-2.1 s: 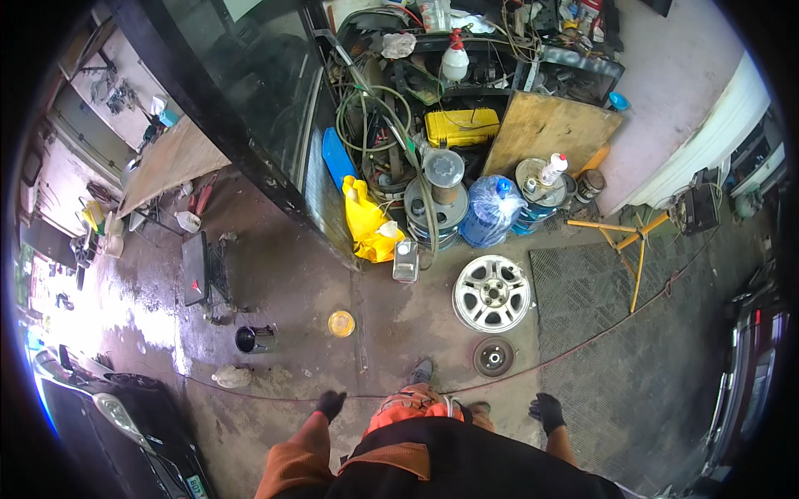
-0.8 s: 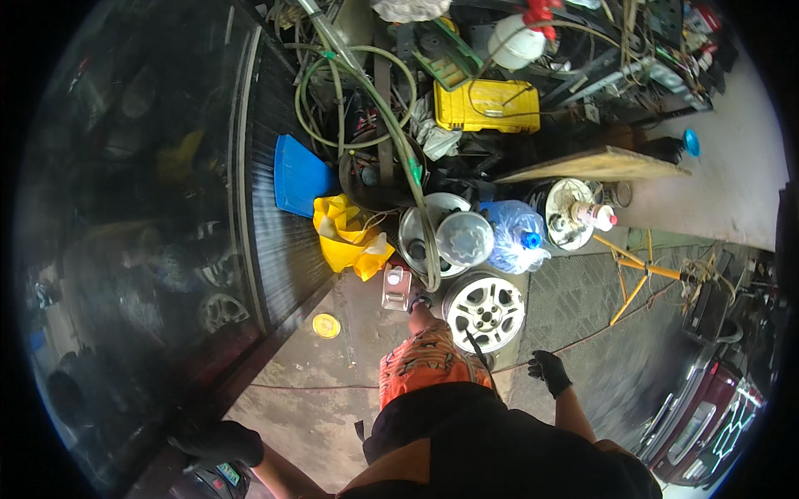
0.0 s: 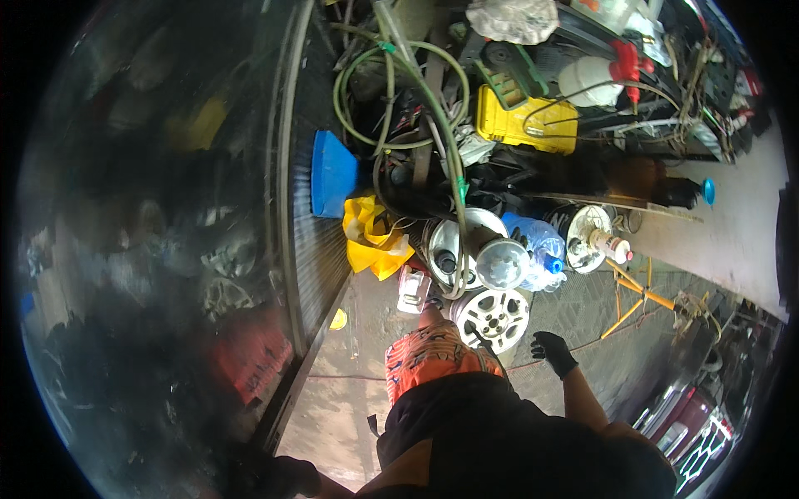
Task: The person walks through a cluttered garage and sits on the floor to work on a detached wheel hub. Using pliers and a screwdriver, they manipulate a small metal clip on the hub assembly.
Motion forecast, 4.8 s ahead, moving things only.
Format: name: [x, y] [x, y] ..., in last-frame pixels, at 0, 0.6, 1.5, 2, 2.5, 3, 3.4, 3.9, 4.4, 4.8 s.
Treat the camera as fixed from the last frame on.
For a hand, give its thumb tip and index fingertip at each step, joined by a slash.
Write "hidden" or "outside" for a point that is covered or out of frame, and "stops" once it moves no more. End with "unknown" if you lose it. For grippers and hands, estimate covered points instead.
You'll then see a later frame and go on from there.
dark-framed glass door: [187, 218] [176, 188] [107, 200] [93, 283] [96, 400] [259, 423] [259, 423] hidden hidden hidden
left hand: [230, 442]/[219, 445] [223, 415]/[209, 420] [228, 406]/[207, 411] [233, 395]/[205, 400] [262, 383]/[222, 386] [490, 353]/[491, 338] [518, 364]/[518, 361] [599, 380]/[592, 372] [640, 364]/[635, 361] [639, 356]/[634, 356]
right hand: [539, 335]/[532, 336] [536, 342]/[529, 343] [540, 345]/[533, 345] [529, 366]/[523, 367] [524, 398]/[519, 395] [487, 446]/[483, 441] [477, 447]/[475, 442] [526, 446]/[522, 442] [575, 433]/[573, 431] [654, 402]/[653, 401]

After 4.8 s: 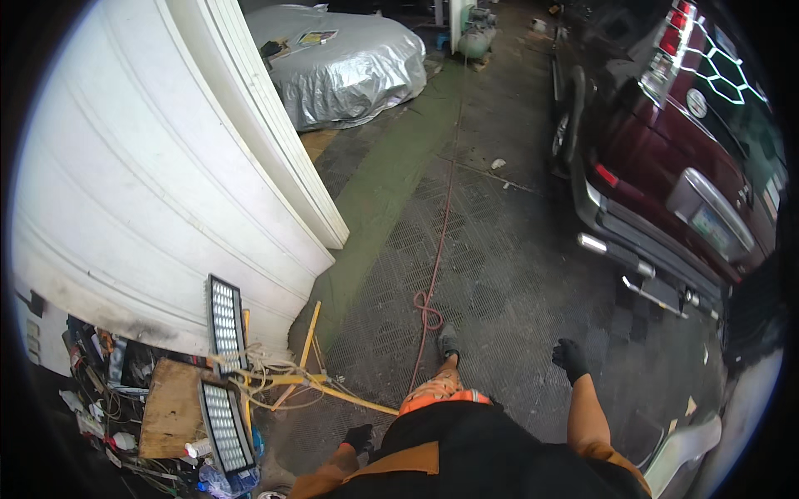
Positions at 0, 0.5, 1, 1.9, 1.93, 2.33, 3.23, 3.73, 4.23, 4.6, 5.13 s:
left hand: [368, 423]/[370, 428] [380, 251]/[381, 256] [411, 224]/[412, 231] [396, 115]/[395, 117] [400, 117]/[399, 119] [395, 132]/[400, 140] [427, 81]/[427, 82] [460, 64]/[460, 67] [479, 40]/[480, 41] [492, 43]/[491, 45] [501, 21]/[500, 24]
right hand: [557, 346]/[554, 348] [537, 287]/[534, 292] [503, 124]/[501, 127] [486, 100]/[487, 106] [487, 99]/[488, 105] [482, 100]/[481, 98] [514, 82]/[512, 88] [533, 84]/[532, 88] [541, 83]/[543, 86] [537, 44]/[537, 45] [541, 50]/[544, 52]

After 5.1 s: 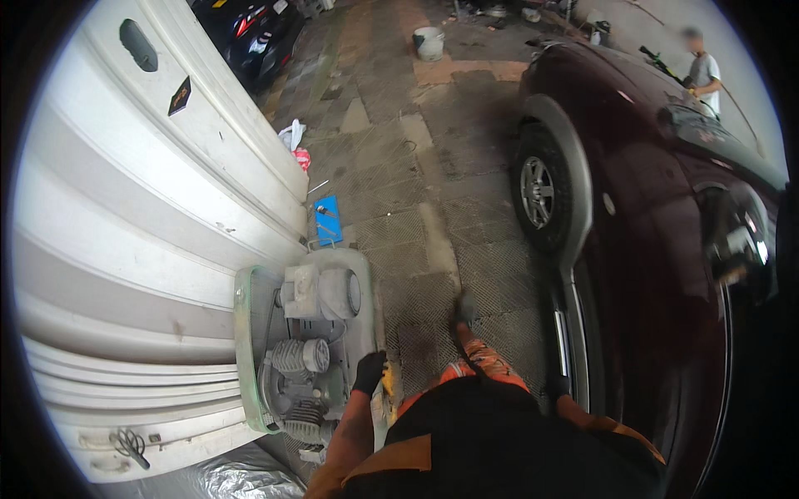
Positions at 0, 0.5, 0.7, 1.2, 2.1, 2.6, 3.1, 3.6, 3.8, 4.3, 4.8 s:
left hand: [385, 352]/[388, 357] [389, 273]/[394, 281] [393, 238]/[394, 246] [417, 56]/[422, 61] outside outside outside [588, 5]/[591, 7] [587, 14]/[587, 16] [584, 29]/[584, 31] [609, 20]/[609, 22]
right hand: [540, 390]/[547, 382] [542, 200]/[548, 203] [535, 148]/[538, 148] [480, 60]/[478, 61] outside outside outside [590, 1]/[589, 2] [606, 10]/[606, 12] [628, 26]/[628, 29] [642, 38]/[641, 41]

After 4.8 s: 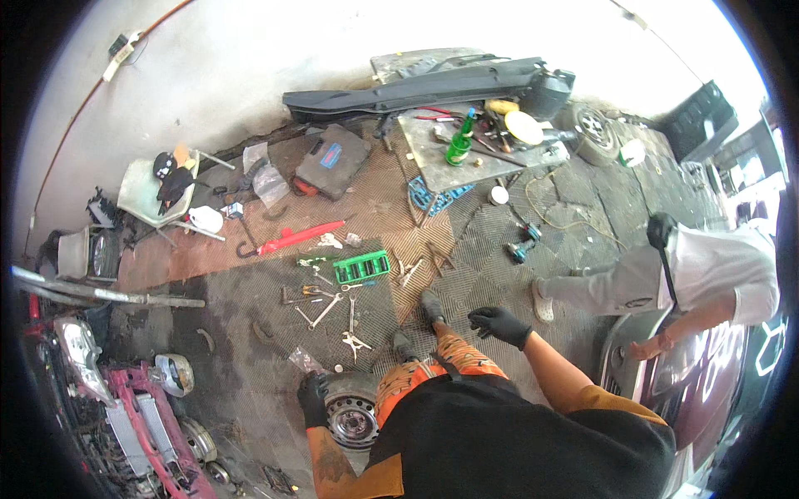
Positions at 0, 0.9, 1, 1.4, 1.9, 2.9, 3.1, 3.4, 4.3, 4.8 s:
long black plastic cowl panel: [418, 90] [418, 90] [418, 90] [418, 90] [456, 97] [452, 93] [450, 96] [448, 104] [415, 92] [415, 92]
curled yellow and black sandpaper sheet: [501, 107] [501, 107] [501, 107] [501, 107] [501, 107] [511, 76] [516, 75] [497, 95] [499, 92] hidden
left hand: [316, 378]/[319, 373] [337, 367]/[342, 364] [323, 352]/[329, 349] [355, 231]/[349, 229] [440, 118]/[437, 89] [438, 88]/[434, 71] [434, 90]/[432, 72] [433, 98]/[430, 75] [409, 116]/[388, 101] [460, 321]/[458, 329]
right hand: [474, 318]/[470, 320] [500, 233]/[496, 234] [517, 210]/[514, 210] [542, 122]/[536, 124] [517, 109]/[513, 108] [521, 87]/[517, 77] [524, 91]/[520, 78] [510, 112]/[504, 93] [545, 110]/[541, 100] [461, 79]/[452, 75]

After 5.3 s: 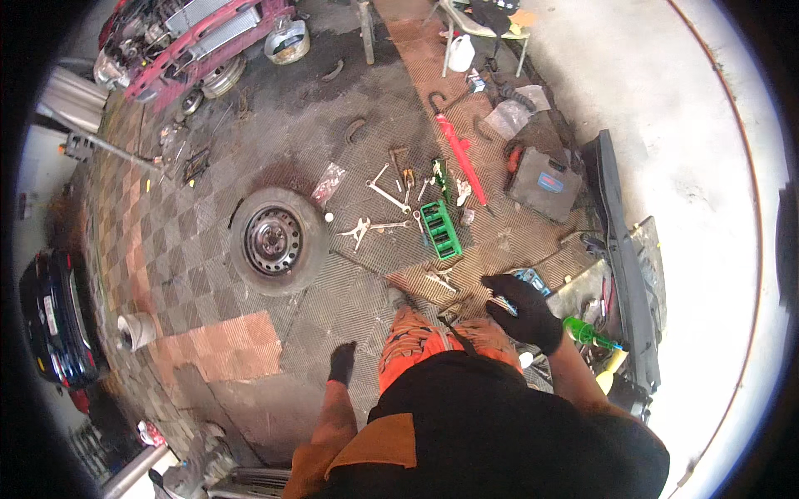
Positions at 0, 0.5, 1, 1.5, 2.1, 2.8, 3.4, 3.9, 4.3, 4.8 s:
left hand: [350, 349]/[353, 342] [292, 291]/[292, 286] [302, 250]/[305, 260] [299, 137]/[302, 140] outside outside outside outside outside outside
right hand: [496, 306]/[492, 282] [518, 318]/[516, 320] [461, 162]/[456, 167] [476, 133]/[473, 138] [469, 73]/[465, 76] outside outside outside outside outside

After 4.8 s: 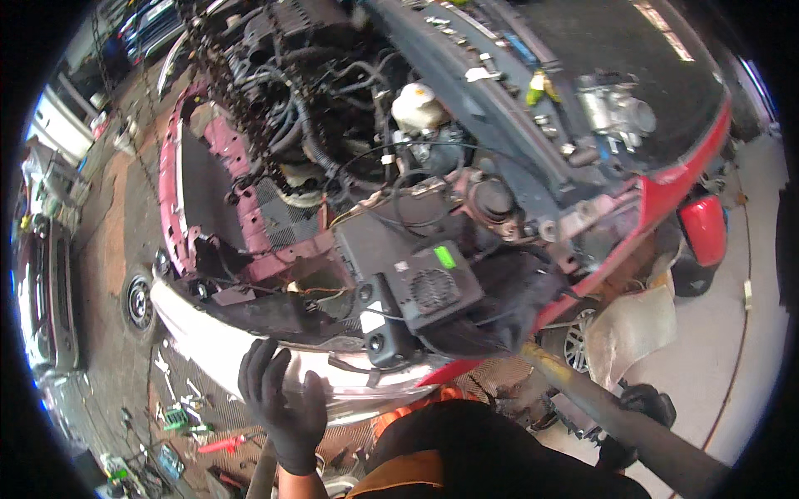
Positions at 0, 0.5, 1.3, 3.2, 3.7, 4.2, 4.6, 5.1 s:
left hand: [311, 375]/[289, 354] [323, 382]/[296, 364] [282, 369]/[258, 367] [379, 400]/[380, 395] [375, 379]/[374, 379] [375, 378]/[378, 379] [392, 417]/[391, 414] outside
right hand: [621, 404]/[631, 399] [624, 381]/[637, 379] [614, 357]/[627, 333] [410, 420]/[409, 420] [410, 403]/[410, 405] [419, 391]/[422, 391] [406, 387]/[409, 382] [258, 414]/[244, 409]

